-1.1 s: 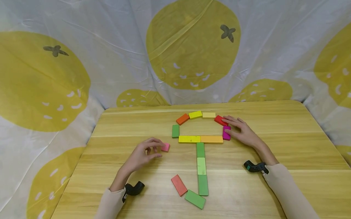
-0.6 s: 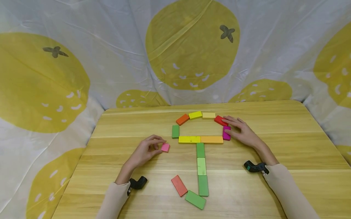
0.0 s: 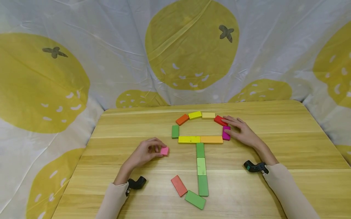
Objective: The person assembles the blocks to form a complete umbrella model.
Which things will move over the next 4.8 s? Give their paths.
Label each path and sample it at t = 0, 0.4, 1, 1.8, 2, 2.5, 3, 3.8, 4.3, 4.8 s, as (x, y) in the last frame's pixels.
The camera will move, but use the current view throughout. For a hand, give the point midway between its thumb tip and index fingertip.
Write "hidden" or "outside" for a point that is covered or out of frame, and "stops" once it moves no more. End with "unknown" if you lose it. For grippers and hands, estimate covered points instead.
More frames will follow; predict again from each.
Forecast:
small pink square block: (165, 151) (169, 162) (170, 168) (171, 170) stops
left hand: (161, 153) (165, 164) (167, 171) (167, 173) stops

